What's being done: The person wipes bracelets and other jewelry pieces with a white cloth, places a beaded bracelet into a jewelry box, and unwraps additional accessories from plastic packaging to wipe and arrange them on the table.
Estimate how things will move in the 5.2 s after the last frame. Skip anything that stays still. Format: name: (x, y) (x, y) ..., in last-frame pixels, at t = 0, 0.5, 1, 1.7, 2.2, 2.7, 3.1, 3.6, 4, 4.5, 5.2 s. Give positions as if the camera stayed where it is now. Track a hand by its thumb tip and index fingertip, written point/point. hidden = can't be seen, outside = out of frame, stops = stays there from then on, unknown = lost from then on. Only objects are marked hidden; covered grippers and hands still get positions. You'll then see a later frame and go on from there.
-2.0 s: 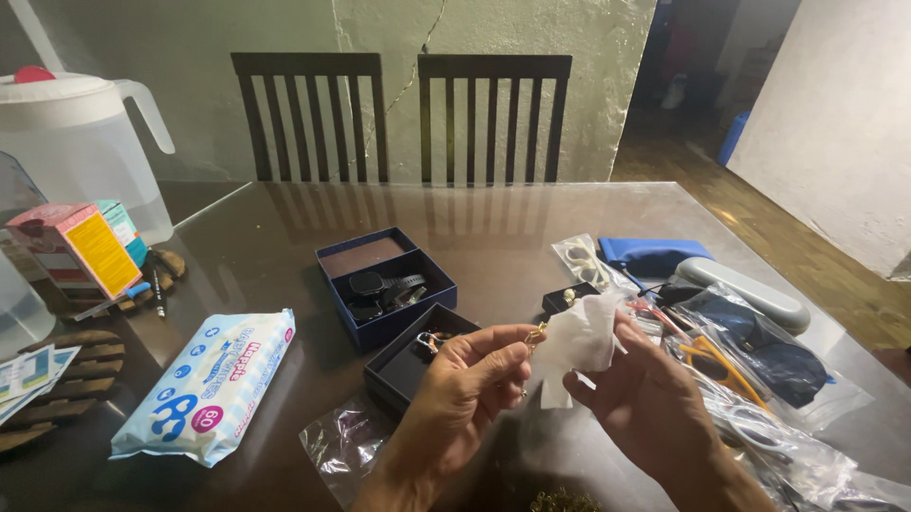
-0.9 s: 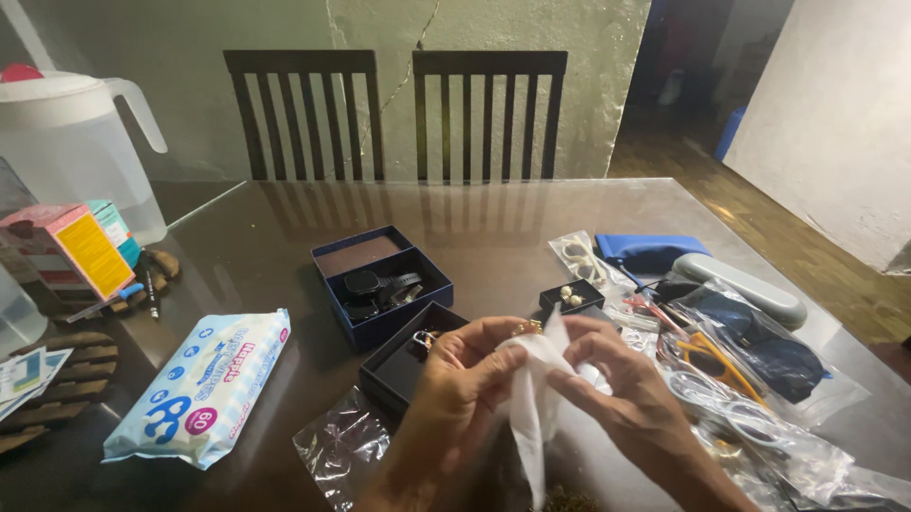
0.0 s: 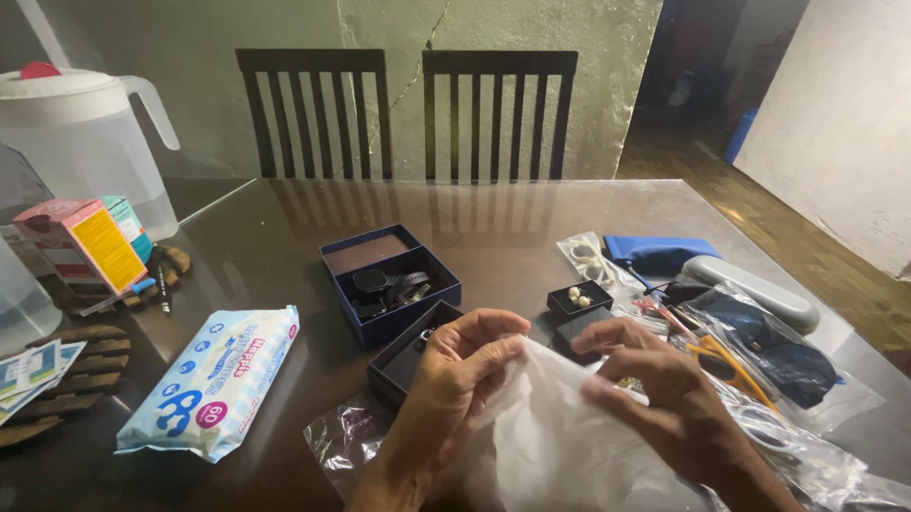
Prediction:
white cloth wipe: (558, 424) (611, 373) (558, 390) (572, 407) (571, 412) (573, 403) (567, 416) (572, 411) (573, 408) (571, 411) (563, 416)
gold chain bracelet: (522, 342) (515, 350) (547, 353) (548, 383) (549, 386) (555, 374) (553, 370) (555, 392) (549, 400) stops
left hand: (517, 342)/(521, 330) (500, 323)/(515, 314) (530, 348)/(543, 328) (543, 360)/(551, 341) (533, 355)/(546, 344) (556, 367)/(555, 369) (549, 356)/(551, 362) (543, 358)/(543, 358) (558, 362)/(559, 374) (565, 378)/(566, 364) (558, 365)/(558, 365)
right hand: (595, 396)/(611, 403) (659, 320)/(630, 317) (570, 372)/(553, 355) (569, 384)/(553, 387) (583, 378)/(563, 383) (575, 375)/(564, 374) (580, 367)/(566, 376) (589, 362)/(571, 361) (581, 370)/(566, 369) (587, 366)/(571, 372) (570, 375)/(555, 382)

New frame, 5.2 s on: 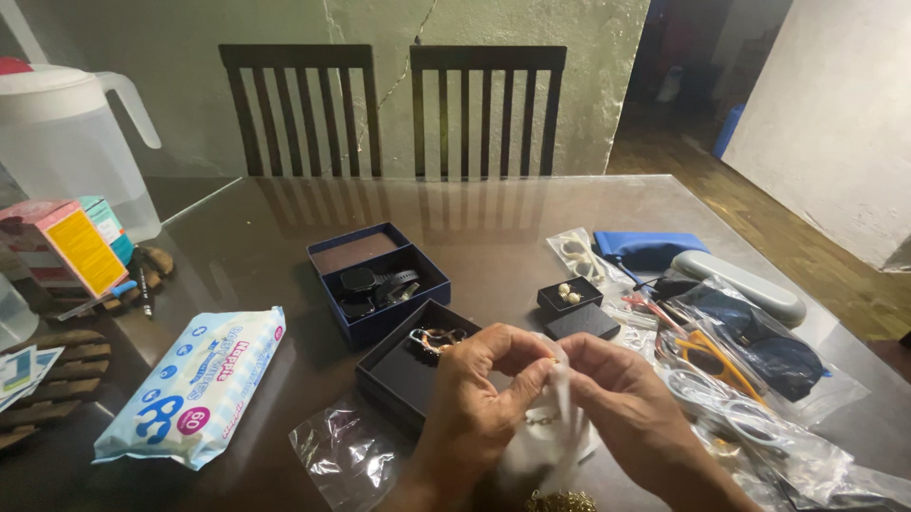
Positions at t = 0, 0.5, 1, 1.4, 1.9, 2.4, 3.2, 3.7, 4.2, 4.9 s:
white cloth wipe: (557, 412) (565, 409) (564, 403) (556, 407) (548, 408) (544, 409) (538, 398) (558, 376) (543, 392) (538, 399)
gold chain bracelet: (545, 400) (534, 383) (549, 394) (539, 379) (537, 377) (523, 378) (510, 365) (500, 342) (525, 348) (519, 346)
left hand: (551, 361)/(550, 362) (521, 337)/(521, 346) (555, 369)/(560, 381) (524, 348)/(532, 375) (518, 343)/(531, 363) (515, 337)/(528, 357) (495, 325)/(518, 346) (480, 322)/(497, 344) (501, 339)/(522, 379) (496, 328)/(513, 349)
right hand: (563, 370)/(549, 377) (580, 362)/(563, 374) (581, 362)/(561, 365) (572, 368)/(555, 382) (567, 369)/(548, 376) (559, 365)/(537, 369) (536, 362)/(521, 370) (587, 330)/(560, 322) (556, 349)/(536, 352) (532, 373)/(519, 370)

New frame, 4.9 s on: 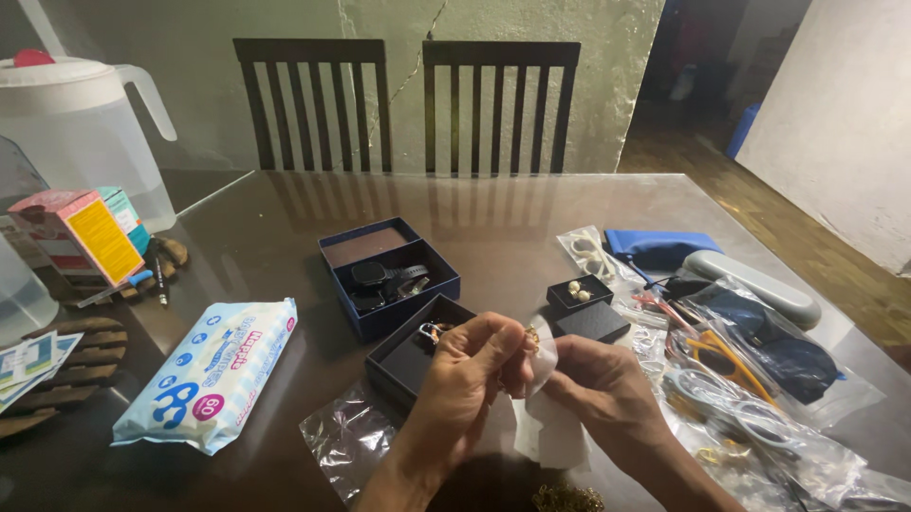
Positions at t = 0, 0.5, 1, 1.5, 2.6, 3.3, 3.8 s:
white cloth wipe: (548, 398) (559, 393) (571, 384) (549, 376) (576, 386) (567, 372) (569, 384)
gold chain bracelet: (530, 344) (540, 376) (525, 351) (541, 349) (560, 359) (559, 363) (538, 384)
left hand: (508, 326)/(525, 347) (532, 341)/(541, 367) (506, 327)/(537, 344) (515, 339)/(542, 355) (536, 347)/(562, 363) (557, 370)/(568, 366) (548, 354)/(554, 352)
right hand: (542, 372)/(529, 369) (557, 362)/(543, 361) (595, 336)/(571, 332) (572, 350)/(549, 337) (595, 345)/(569, 327) (593, 347)/(563, 325) (596, 347)/(564, 336)

